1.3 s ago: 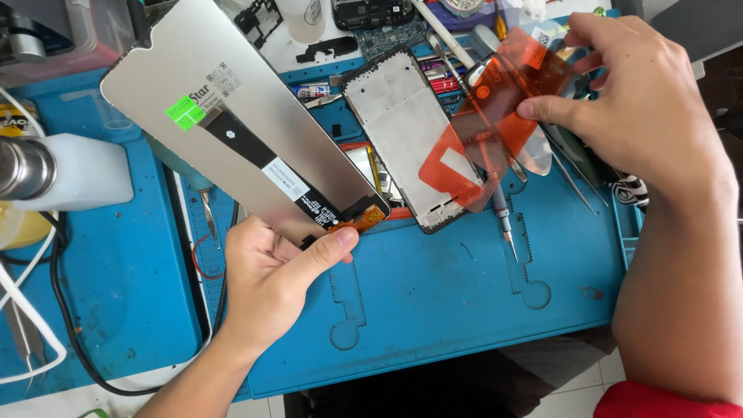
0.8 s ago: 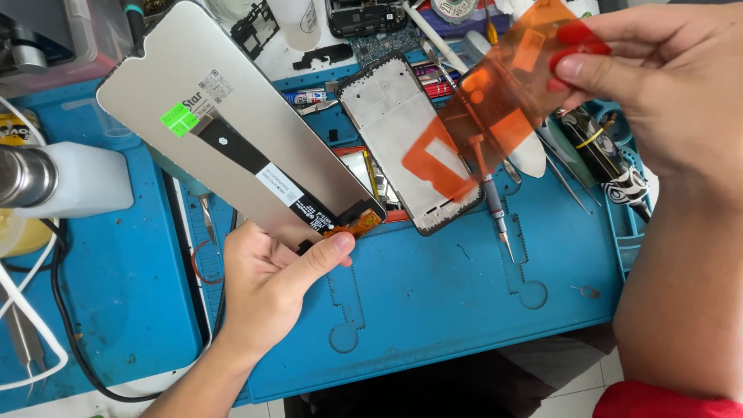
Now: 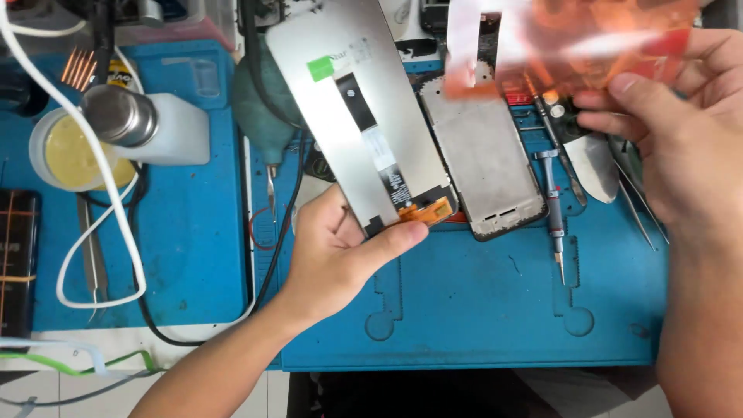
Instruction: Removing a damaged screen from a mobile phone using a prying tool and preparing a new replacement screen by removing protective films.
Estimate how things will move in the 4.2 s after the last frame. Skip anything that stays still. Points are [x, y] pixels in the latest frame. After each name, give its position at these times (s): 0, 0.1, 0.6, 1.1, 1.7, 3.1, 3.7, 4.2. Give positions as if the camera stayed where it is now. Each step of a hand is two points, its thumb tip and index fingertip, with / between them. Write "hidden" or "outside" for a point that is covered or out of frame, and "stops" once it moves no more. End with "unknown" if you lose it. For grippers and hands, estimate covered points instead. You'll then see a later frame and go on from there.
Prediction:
silver-backed replacement phone screen: [358, 116] [364, 126] [414, 131] [450, 140] [458, 145] [451, 163] [459, 136] [460, 140]
orange translucent protective film: [569, 44] [540, 76] [553, 75] stops
left hand: [419, 232]/[406, 200] [422, 237]/[408, 202] [435, 254]/[430, 222] [438, 255]/[432, 241] [430, 270]/[442, 220] [429, 283]/[447, 219] [430, 245]/[441, 214] [423, 258]/[438, 218]
right hand: [625, 76]/[666, 42] [606, 78]/[705, 17] [478, 218]/[452, 199] [482, 210]/[462, 184] [493, 206]/[473, 183] [495, 206]/[466, 183] [485, 208]/[466, 180] [492, 211]/[465, 199]

